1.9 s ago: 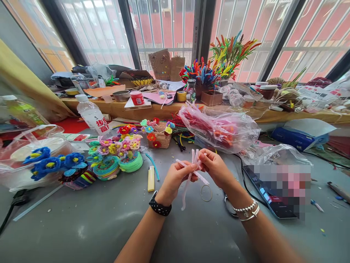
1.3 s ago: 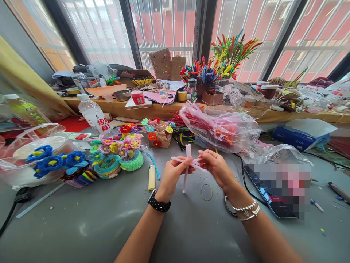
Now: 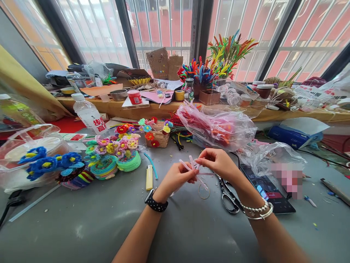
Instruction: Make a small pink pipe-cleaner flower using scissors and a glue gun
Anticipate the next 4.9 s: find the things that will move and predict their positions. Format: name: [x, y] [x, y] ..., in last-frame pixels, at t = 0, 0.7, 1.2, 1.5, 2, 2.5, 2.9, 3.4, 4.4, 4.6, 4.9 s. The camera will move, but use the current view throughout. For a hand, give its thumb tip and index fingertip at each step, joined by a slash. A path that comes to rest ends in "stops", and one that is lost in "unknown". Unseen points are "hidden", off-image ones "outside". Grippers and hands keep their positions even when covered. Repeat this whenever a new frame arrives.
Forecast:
pink pipe-cleaner flower: [194, 169] [186, 160] [184, 159] [188, 160] stops
left hand: [189, 172]/[184, 177] [177, 161]/[177, 163] [174, 159]/[174, 160] [178, 161]/[178, 164] [175, 160]/[177, 162] [174, 159]/[175, 160] [176, 160]/[179, 160] [178, 162]/[180, 161] [175, 159]/[174, 161] stops
right hand: [185, 162]/[188, 164] [180, 164]/[182, 169] [173, 167]/[177, 176] [175, 166]/[174, 169] [176, 165]/[176, 169] [177, 163]/[178, 168] [177, 164]/[179, 171] [179, 162]/[178, 164] [183, 161]/[183, 160] [181, 160]/[184, 161] [183, 161]/[181, 159]

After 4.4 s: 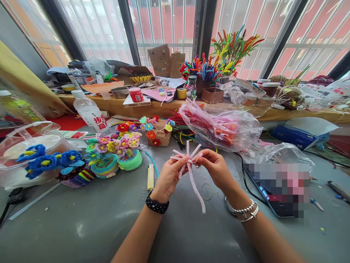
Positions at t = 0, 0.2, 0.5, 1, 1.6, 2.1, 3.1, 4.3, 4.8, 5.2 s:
left hand: [178, 159]/[176, 161] [179, 161]/[178, 162] [179, 160]/[177, 162] [179, 161]/[179, 160] [179, 161]/[179, 161] [181, 162]/[182, 162] [182, 162]/[180, 163] [181, 162]/[178, 163] [178, 162]/[177, 163] [179, 168]/[184, 165]
right hand: [186, 161]/[186, 161] [184, 160]/[187, 161] [186, 161]/[184, 159] [185, 165]/[180, 164] [185, 164]/[181, 164] [184, 166]/[183, 170] [185, 164]/[183, 166] [185, 164]/[181, 164] [181, 165]/[183, 169] [185, 165]/[186, 170]

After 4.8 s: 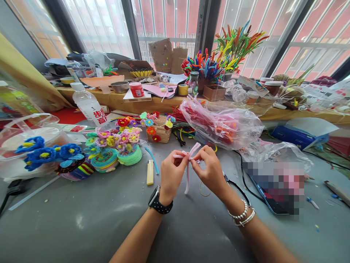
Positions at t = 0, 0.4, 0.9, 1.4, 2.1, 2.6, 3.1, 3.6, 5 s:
pink pipe-cleaner flower: [189, 157] [195, 158] [190, 153] [189, 155] [190, 155] [190, 157] [196, 158] stops
left hand: [178, 158]/[177, 159] [179, 164]/[184, 162] [178, 156]/[177, 155] [177, 156]/[176, 157] [178, 157]/[176, 156] [176, 157]/[175, 156] [183, 160]/[181, 160] [184, 162]/[184, 165] [184, 161]/[184, 163]
right hand: [181, 162]/[183, 166] [185, 162]/[186, 166] [182, 158]/[181, 161] [179, 162]/[180, 164] [182, 160]/[179, 162] [182, 162]/[179, 166] [185, 156]/[188, 160] [184, 159]/[183, 160] [192, 153]/[190, 154]

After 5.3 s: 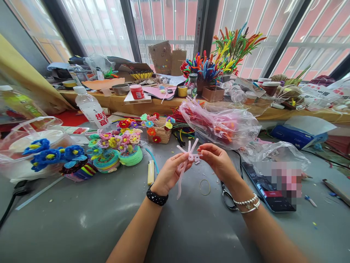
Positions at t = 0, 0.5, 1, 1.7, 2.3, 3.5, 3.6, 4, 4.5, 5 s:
pink pipe-cleaner flower: [191, 156] [194, 159] [194, 158] [193, 158] [169, 145] [176, 154] [176, 155] [178, 157] [178, 160] [179, 160]
left hand: [179, 157]/[179, 158] [182, 160]/[181, 160] [182, 158]/[181, 161] [181, 159]/[181, 161] [157, 146]/[156, 147] [164, 158]/[166, 160] [165, 158]/[166, 160] [165, 159]/[167, 161] [166, 163]/[168, 165] [166, 163]/[168, 164]
right hand: [192, 154]/[190, 150] [187, 160]/[184, 158] [189, 152]/[188, 147] [186, 160]/[185, 160] [207, 168]/[207, 171] [154, 126]/[154, 122] [152, 125]/[152, 120] [143, 126]/[145, 125] [156, 138]/[154, 134] [145, 130]/[147, 128]

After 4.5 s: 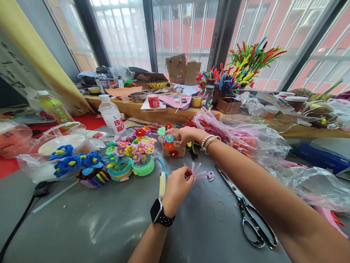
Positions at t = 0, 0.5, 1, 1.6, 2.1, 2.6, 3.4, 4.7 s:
pink pipe-cleaner flower: [194, 175] [194, 175] [195, 175] [191, 162] [207, 172] [212, 177] [214, 177] [214, 182]
small silver scissors: hidden hidden hidden [198, 131] hidden hidden [230, 203] [230, 204]
left hand: [180, 177]/[182, 179] [180, 177]/[182, 178] [181, 178]/[182, 179] [178, 164]/[179, 165] [193, 172]/[193, 173] [198, 178]/[195, 178] [200, 181]/[198, 178] [202, 180]/[199, 183]
right hand: [170, 148]/[168, 144] [159, 139]/[161, 137] [163, 132]/[165, 132] [190, 127]/[191, 130] [199, 177]/[205, 174] [206, 183]/[209, 187] [209, 208]/[211, 210] [209, 210]/[214, 214]

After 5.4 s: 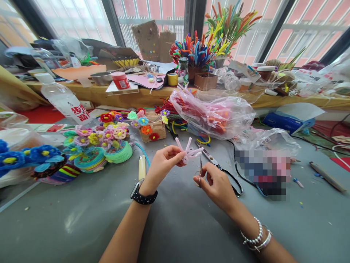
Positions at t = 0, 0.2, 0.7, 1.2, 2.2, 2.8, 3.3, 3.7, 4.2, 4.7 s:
pink pipe-cleaner flower: [186, 156] [186, 155] [184, 154] [183, 155] [183, 154] [181, 152] [178, 148] [176, 147] [184, 152] [184, 151]
small silver scissors: [201, 170] [200, 170] [199, 170] [198, 170] [197, 170] [201, 168] [193, 168] [187, 164] stops
left hand: [175, 156]/[173, 159] [175, 156]/[173, 158] [174, 155]/[172, 157] [173, 155]/[171, 157] [172, 155]/[171, 157] [169, 152]/[169, 152] [166, 149]/[164, 148] [162, 149]/[162, 148] [172, 154]/[169, 153] [171, 152]/[169, 152]
right hand: [182, 178]/[190, 182] [183, 178]/[191, 182] [184, 176]/[193, 184] [184, 176]/[186, 184] [184, 178]/[183, 179] [187, 173]/[193, 173] [190, 173]/[188, 167] [183, 164]/[180, 162] [180, 152]/[179, 150] [183, 154]/[178, 153]

